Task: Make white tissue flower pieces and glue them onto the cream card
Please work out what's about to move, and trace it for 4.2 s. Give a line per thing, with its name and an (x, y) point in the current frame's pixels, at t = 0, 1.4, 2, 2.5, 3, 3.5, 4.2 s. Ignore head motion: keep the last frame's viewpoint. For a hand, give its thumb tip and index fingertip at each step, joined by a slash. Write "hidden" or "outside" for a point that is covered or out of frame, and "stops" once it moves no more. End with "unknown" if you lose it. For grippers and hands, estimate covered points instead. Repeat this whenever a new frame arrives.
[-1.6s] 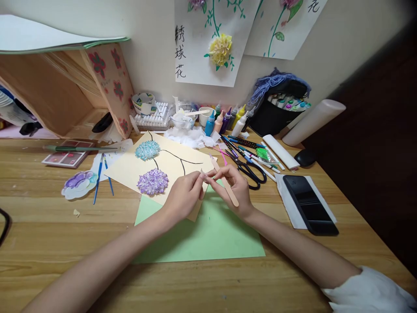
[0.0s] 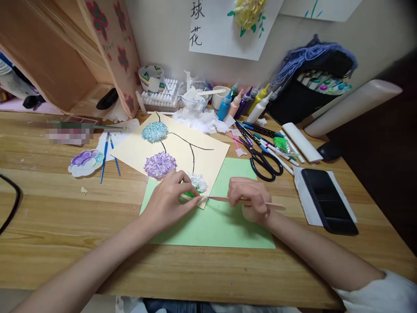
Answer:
wooden craft stick: (246, 203) (223, 196) (219, 210) (219, 179) (235, 172) (246, 139) (242, 142)
small white tissue piece: (203, 200) (196, 189) (201, 188) (200, 184) stops
left hand: (200, 197)/(198, 197) (190, 187)/(189, 188) (190, 183)/(191, 184) (185, 186)/(176, 201) (183, 186)/(175, 202) (187, 128)/(185, 134) (204, 115)/(205, 117)
right hand: (252, 191)/(234, 210) (217, 192)/(209, 199) (208, 210)/(206, 209) (212, 168)/(208, 184) (230, 164)/(222, 176) (240, 131)/(232, 141) (243, 134)/(233, 143)

